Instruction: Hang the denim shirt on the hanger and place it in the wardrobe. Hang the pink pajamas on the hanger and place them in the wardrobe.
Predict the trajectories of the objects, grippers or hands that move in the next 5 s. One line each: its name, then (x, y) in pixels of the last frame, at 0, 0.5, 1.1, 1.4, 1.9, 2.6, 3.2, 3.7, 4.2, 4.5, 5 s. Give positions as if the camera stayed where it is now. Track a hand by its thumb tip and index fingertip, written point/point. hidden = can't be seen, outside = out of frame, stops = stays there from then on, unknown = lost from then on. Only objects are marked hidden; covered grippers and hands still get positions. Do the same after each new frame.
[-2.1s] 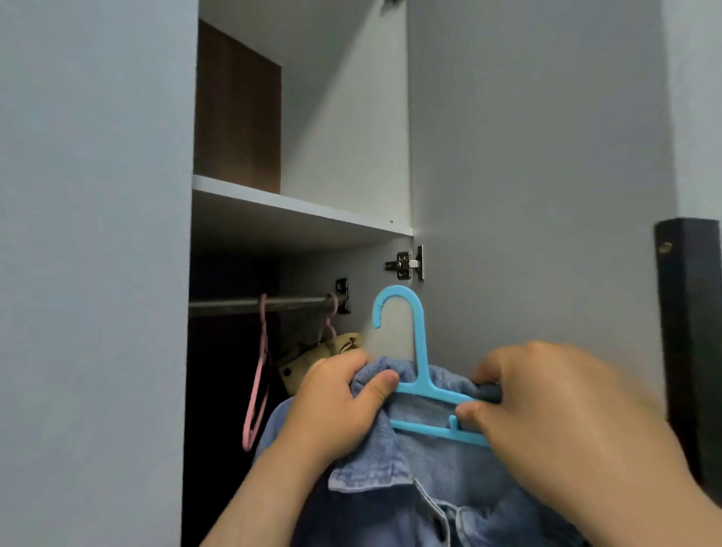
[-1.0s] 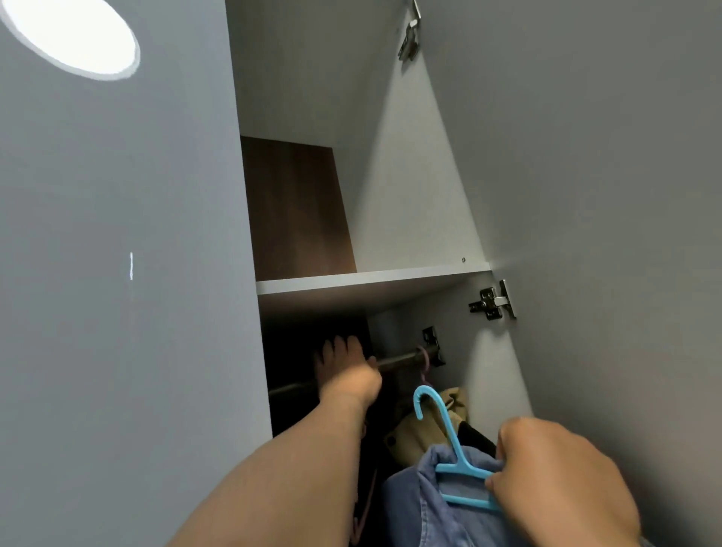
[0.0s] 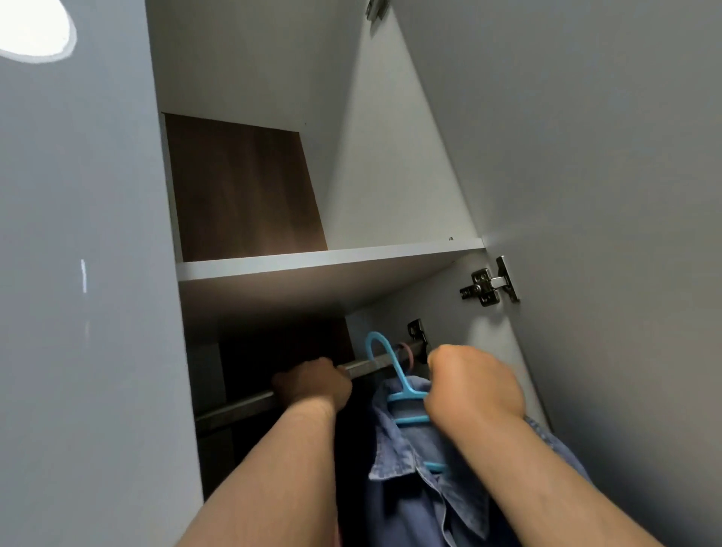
blue denim shirt: (434, 485) (397, 467) (425, 485) (421, 483) (423, 481) (449, 519) outside stops
blue plastic hanger: (408, 395) (385, 400) (389, 407) (396, 404) (415, 397) (414, 396) (414, 396) (414, 396) (414, 396) (414, 396) hidden
left hand: (340, 365)/(327, 374) (350, 373)/(328, 376) (348, 371)/(327, 377) (347, 371)/(328, 377) (348, 370)/(329, 376) (382, 396)/(343, 355) (456, 505)/(427, 456) outside/(451, 491) (461, 444)/(476, 399) (525, 249)/(580, 210) unknown
right hand: (449, 380)/(444, 383) (421, 394)/(406, 389) (414, 430)/(421, 415) (446, 420)/(435, 412) (459, 410)/(465, 403) (483, 441)/(475, 402) (524, 521)/(514, 447) outside/(560, 470) (576, 470)/(570, 385) unknown

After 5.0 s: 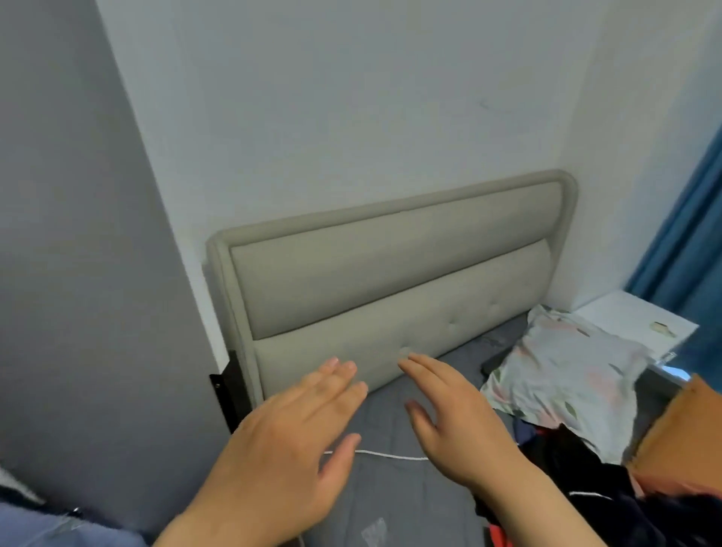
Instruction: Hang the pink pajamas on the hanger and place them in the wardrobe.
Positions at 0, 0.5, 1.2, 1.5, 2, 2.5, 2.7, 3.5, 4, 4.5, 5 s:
left hand: (356, 442)/(367, 392) (527, 405)/(535, 379) outside outside outside outside outside outside unknown
right hand: (409, 404)/(398, 363) (643, 476)/(643, 419) outside outside outside outside outside outside outside unknown

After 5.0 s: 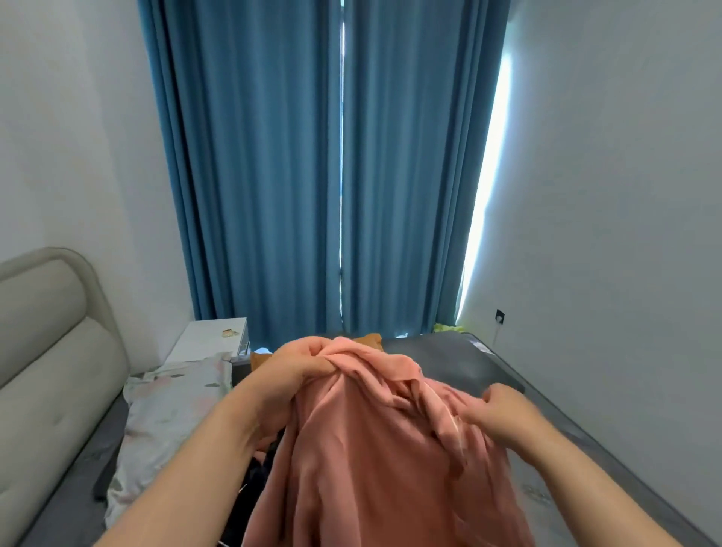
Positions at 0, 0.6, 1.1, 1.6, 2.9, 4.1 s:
pink pajama top: (384, 451) (297, 420) (265, 401) (278, 362) (311, 258) (294, 266)
left hand: (333, 380)/(347, 366) (257, 429)/(264, 423) (194, 282)/(222, 278) (213, 330)/(213, 316) (191, 207)/(212, 218) (144, 168)/(138, 176)
right hand: (448, 412)/(468, 413) (349, 313)/(328, 314) (358, 371)/(362, 371) (390, 252)/(398, 253) (398, 151)/(389, 157) (426, 181)/(436, 195)

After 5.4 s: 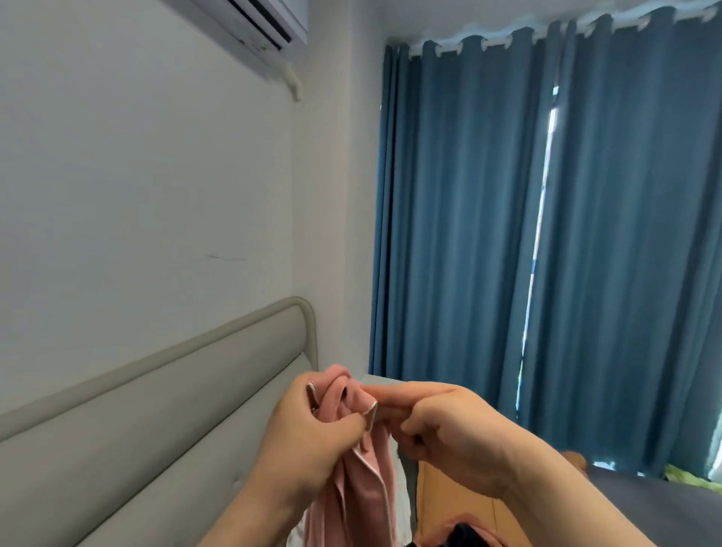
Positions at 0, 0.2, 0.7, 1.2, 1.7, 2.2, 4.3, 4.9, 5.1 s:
pink pajama top: (352, 462) (274, 491) outside hidden hidden hidden hidden hidden hidden
left hand: (366, 423)/(351, 381) (282, 449)/(275, 405) outside/(97, 533) unknown
right hand: (414, 437)/(349, 402) (332, 427)/(297, 419) (155, 504)/(128, 472) outside unknown

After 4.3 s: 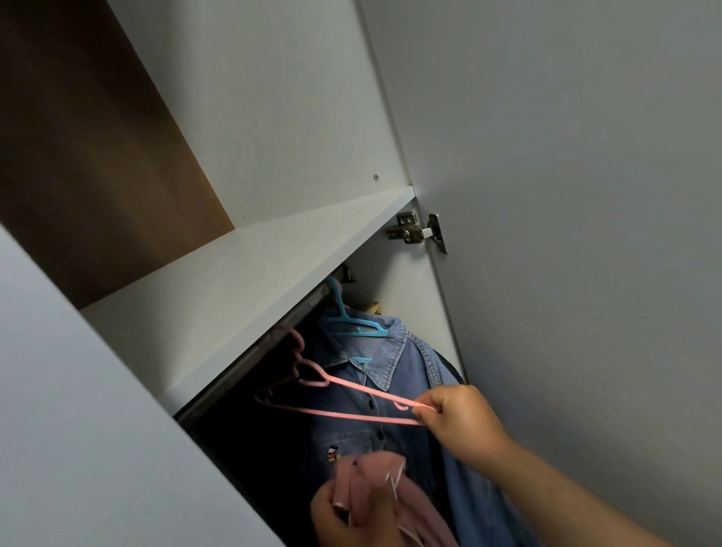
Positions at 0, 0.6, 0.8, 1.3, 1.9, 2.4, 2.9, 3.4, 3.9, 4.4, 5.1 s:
pink plastic hanger: (314, 386) (445, 438) (611, 454) hidden hidden hidden hidden hidden hidden hidden hidden
pink pajama top: (389, 502) outside outside hidden hidden hidden hidden hidden hidden hidden hidden
left hand: (391, 464)/(363, 474) outside/(485, 533) outside unknown
right hand: (416, 408)/(410, 413) outside outside unknown

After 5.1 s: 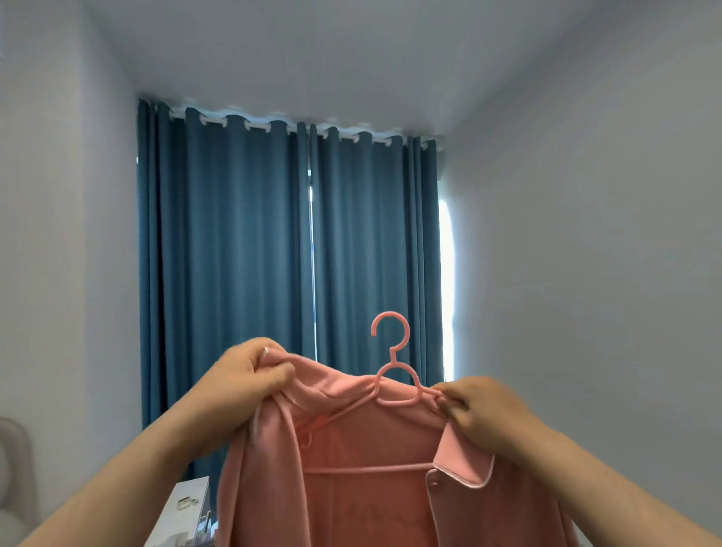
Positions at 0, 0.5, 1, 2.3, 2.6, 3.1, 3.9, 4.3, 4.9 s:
pink plastic hanger: (398, 400) (431, 394) (492, 490) outside outside outside stops
pink pajama top: (378, 474) (407, 490) outside outside outside outside outside outside outside
left hand: (294, 367)/(295, 376) (310, 424)/(274, 457) (386, 509)/(359, 506) outside outside outside outside outside outside
right hand: (439, 397)/(436, 399) (476, 397)/(472, 405) (546, 511)/(527, 469) outside outside outside outside outside outside

